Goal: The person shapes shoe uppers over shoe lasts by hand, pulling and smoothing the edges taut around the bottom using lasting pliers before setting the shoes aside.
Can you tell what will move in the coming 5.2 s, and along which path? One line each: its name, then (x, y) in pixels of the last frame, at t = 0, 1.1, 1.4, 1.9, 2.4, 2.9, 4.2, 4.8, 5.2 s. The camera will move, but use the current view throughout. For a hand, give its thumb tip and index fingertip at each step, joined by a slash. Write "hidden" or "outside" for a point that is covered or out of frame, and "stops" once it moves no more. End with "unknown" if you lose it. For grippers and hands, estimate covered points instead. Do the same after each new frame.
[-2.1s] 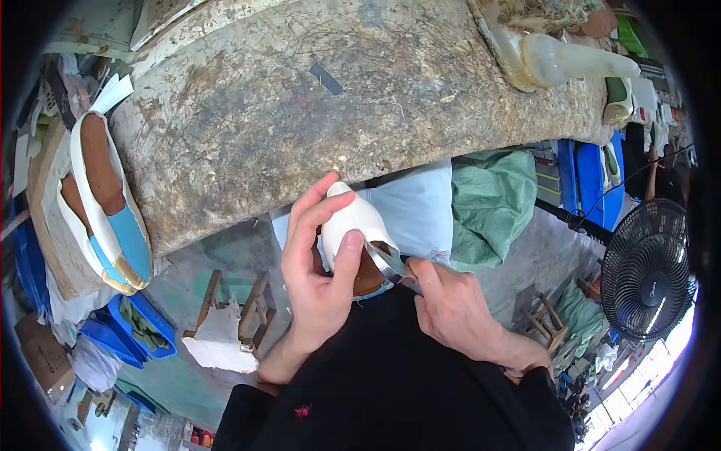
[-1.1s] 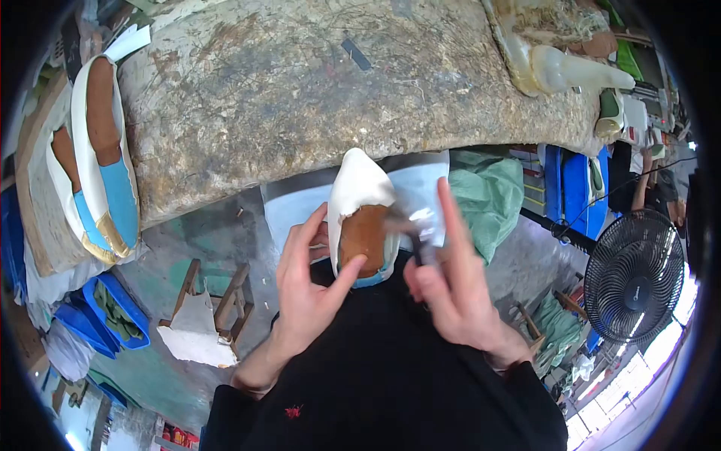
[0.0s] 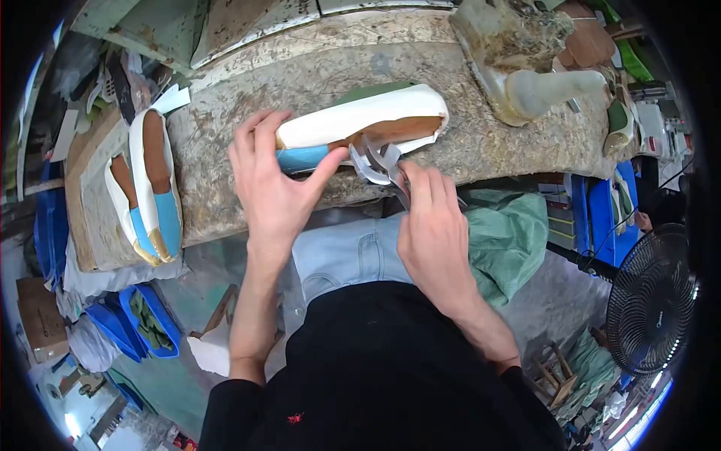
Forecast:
white shoe on a last with brown and blue sole: (360, 127) (361, 133) (357, 133) (362, 132) (373, 132) (374, 128) (386, 128) (396, 125) (406, 129)
metal lasting pliers: (394, 180) (376, 186) (376, 184) (384, 203) (387, 194) (379, 207) (416, 180) (406, 175) (440, 177)
left hand: (334, 154)/(288, 113) (332, 162)/(292, 119) (333, 162)/(292, 120) (342, 159)/(296, 119) (339, 161)/(295, 121) (355, 144)/(302, 116) (352, 161)/(337, 112) (398, 135)/(392, 93) (397, 136)/(396, 96)
right hand: (409, 199)/(407, 169) (398, 220)/(389, 179) (398, 219)/(386, 184) (396, 244)/(377, 214) (388, 235)/(381, 219) (387, 239)/(386, 204) (411, 215)/(405, 182) (405, 203)/(409, 182) (431, 207)/(434, 180)

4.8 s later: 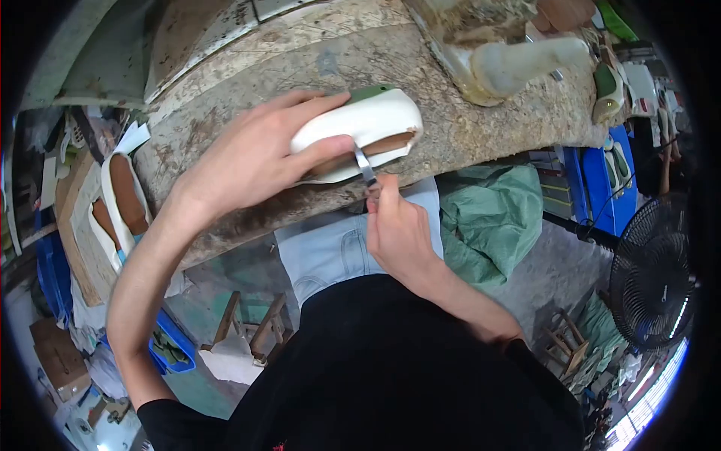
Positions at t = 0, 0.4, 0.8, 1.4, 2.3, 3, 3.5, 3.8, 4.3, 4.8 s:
white shoe on a last with brown and blue sole: (344, 133) (356, 135) (363, 139) (306, 137) (319, 118) (303, 127) (314, 117) (324, 123) (333, 109) (306, 132)
metal lasting pliers: (370, 178) (406, 175) (403, 180) (446, 223) (336, 184) (366, 189) (357, 172) (366, 189) (387, 186) (394, 175)
left hand: (344, 147)/(338, 96) (345, 146)/(343, 99) (399, 134)/(397, 85) (282, 188)/(224, 152) (301, 154)/(279, 109) (290, 161)/(269, 113) (300, 160)/(270, 119) (292, 163)/(269, 118) (336, 131)/(308, 96) (274, 180)/(247, 140)
right hand: (373, 208)/(373, 186) (400, 210)/(400, 180) (405, 205)/(406, 180) (439, 251)/(429, 215) (339, 224)/(318, 193) (372, 231)/(355, 196) (365, 209)/(354, 189) (379, 222)/(372, 202) (402, 219)/(373, 186) (372, 194)/(364, 175)

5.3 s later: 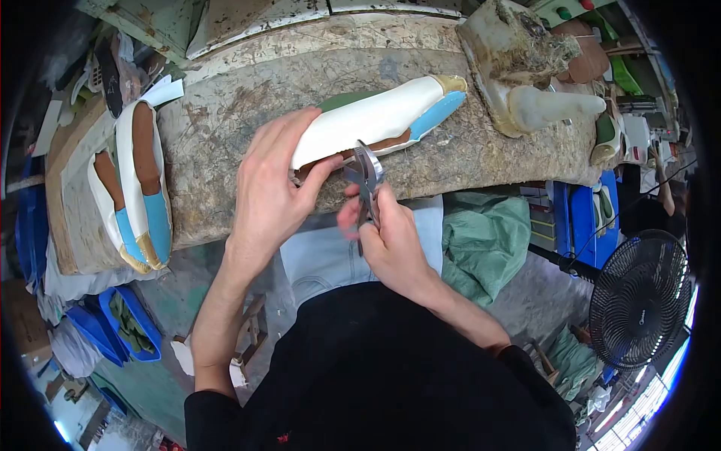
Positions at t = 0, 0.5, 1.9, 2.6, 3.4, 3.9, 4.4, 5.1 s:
white shoe on a last with brown and blue sole: (374, 124) (388, 119) (354, 127) (292, 284) (350, 258) (346, 257) (345, 256) (372, 274)
metal lasting pliers: (367, 189) (372, 189) (398, 218) (418, 253) (380, 251) (400, 234) (387, 245) (358, 79)
left hand: (333, 159)/(317, 115) (365, 157)/(350, 97) (328, 160)/(300, 123) (242, 267)/(318, 217) (306, 239)/(361, 234) (312, 242)/(349, 229) (323, 243)/(347, 224) (293, 238)/(328, 213)
right hand: (364, 222)/(353, 195) (390, 208)/(383, 190) (378, 237)/(411, 170) (424, 237)/(401, 278) (370, 260)/(375, 255) (400, 253)/(403, 189) (384, 259)/(376, 197) (388, 118)/(385, 70)

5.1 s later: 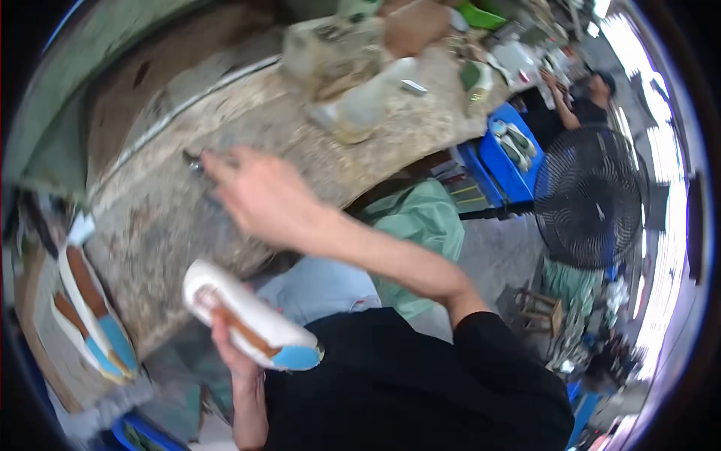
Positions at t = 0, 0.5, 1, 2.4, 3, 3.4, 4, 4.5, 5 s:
white shoe on a last with brown and blue sole: (250, 319) (467, 174) (500, 82) (484, 88) stops
metal lasting pliers: (205, 167) (233, 174) stops
white shoe on a last with brown and blue sole: (97, 307) (97, 307) (97, 307) (263, 297) (282, 302) (276, 304) (276, 307) (269, 303) (279, 302)
left hand: (206, 314)/(231, 283) (356, 275)/(298, 214) (163, 300)/(138, 278) (279, 323)/(226, 295) (249, 305)/(244, 281) (273, 297)/(245, 262) (268, 297)/(245, 260) (252, 295)/(247, 273) (255, 292)/(249, 277)
right hand: (226, 193)/(209, 157) (479, 227)/(468, 206) (496, 86)/(500, 84) (272, 307)/(264, 267) (308, 293)/(274, 253) (286, 296)/(265, 254) (298, 295)/(262, 261) (283, 294)/(266, 266) (274, 284)/(257, 256)

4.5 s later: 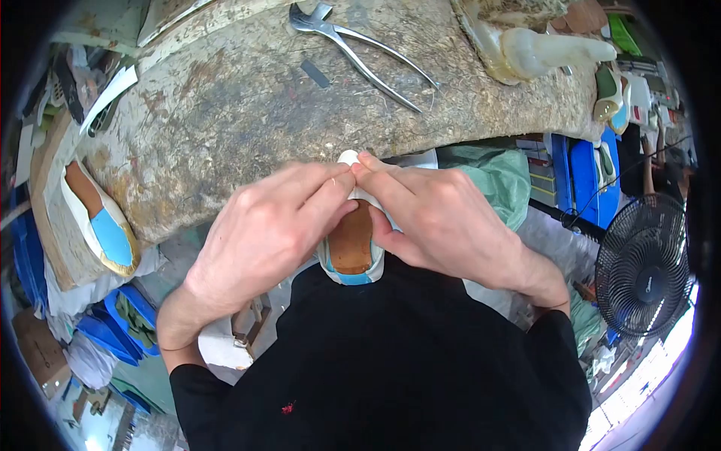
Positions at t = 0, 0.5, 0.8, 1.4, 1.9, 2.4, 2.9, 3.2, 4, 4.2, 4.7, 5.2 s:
metal lasting pliers: (355, 52) (355, 52) (355, 52) (355, 52) (351, 46) (405, 263) (396, 251) (392, 255) (380, 259) (392, 261) (389, 257) (382, 258)
white shoe on a last with brown and blue sole: (353, 225) (386, 221) (381, 221) (339, 217) (327, 213) (333, 179) (328, 176) (324, 180) (319, 186) (317, 184) (328, 182) (339, 180)
left hand: (344, 213)/(350, 182) (347, 209)/(350, 188) (337, 221)/(346, 188) (342, 227)/(330, 176) (337, 213)/(334, 166) (353, 208)/(345, 168) (357, 206)/(349, 166) (355, 212)/(342, 168) (337, 220)/(335, 170) (342, 214)/(333, 169) (346, 214)/(338, 174) (346, 233)/(333, 173)
right hand: (383, 223)/(376, 180) (372, 205)/(372, 163) (373, 208)/(371, 182) (376, 261)/(362, 208) (359, 64)/(373, 39) (415, 299)/(380, 262) (389, 276)/(376, 259) (384, 271)/(378, 254) (370, 272)/(364, 252) (391, 285)/(368, 261) (376, 273)/(370, 260) (402, 270)/(394, 248)

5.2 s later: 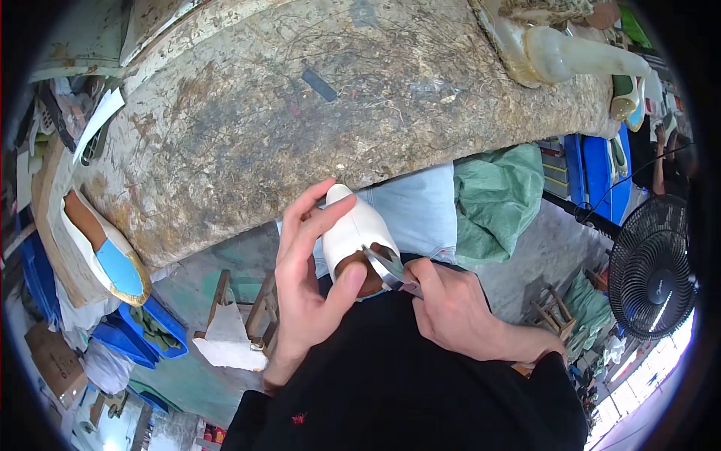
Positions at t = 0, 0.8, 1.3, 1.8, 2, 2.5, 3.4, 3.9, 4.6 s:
metal lasting pliers: (400, 282) (414, 271) (429, 276) (406, 276) (399, 284) (410, 280) (401, 282) (417, 290) (414, 238)
left hand: (363, 267)/(347, 202) (369, 248)/(358, 197) (377, 248)/(358, 188) (366, 242)/(352, 197) (363, 247)/(352, 198) (365, 251)/(357, 200) (366, 241)/(360, 204) (364, 245)/(357, 195) (358, 239)/(362, 202)
right hand: (420, 293)/(413, 274) (404, 291)/(400, 285) (441, 300)/(423, 273) (405, 280)/(400, 275) (401, 293)/(392, 278) (410, 315)/(388, 298) (427, 299)/(416, 278) (422, 324)/(400, 299) (379, 240)/(383, 225)

